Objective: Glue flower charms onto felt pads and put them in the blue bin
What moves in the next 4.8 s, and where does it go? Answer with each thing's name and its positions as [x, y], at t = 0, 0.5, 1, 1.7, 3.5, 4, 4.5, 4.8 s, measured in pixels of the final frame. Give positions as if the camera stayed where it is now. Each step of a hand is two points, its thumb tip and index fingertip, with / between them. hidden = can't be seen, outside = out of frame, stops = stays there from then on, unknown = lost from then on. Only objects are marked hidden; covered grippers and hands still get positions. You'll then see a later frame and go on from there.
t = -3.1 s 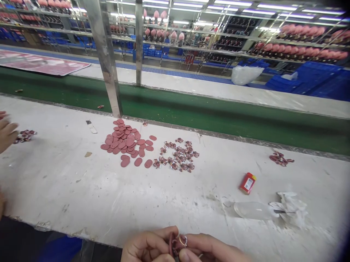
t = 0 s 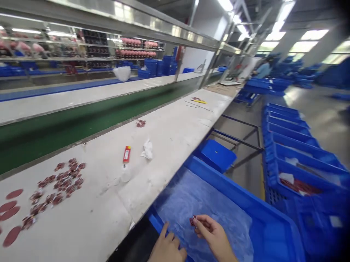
dark pink felt pad with flower charm: [193, 221] [185, 203] [151, 179] stops
right hand: [192, 216]/[192, 221] [185, 197]/[182, 202] [162, 175]/[161, 167] outside/[216, 251] [212, 241]/[216, 226] [215, 248]/[220, 230] [215, 245]/[221, 227] [187, 219]/[193, 201]

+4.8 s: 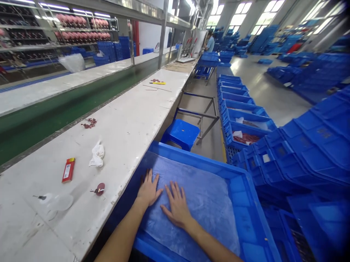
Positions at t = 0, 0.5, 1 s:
right hand: [163, 202]/[165, 184] [201, 216]/[206, 203] [170, 182]/[173, 171]

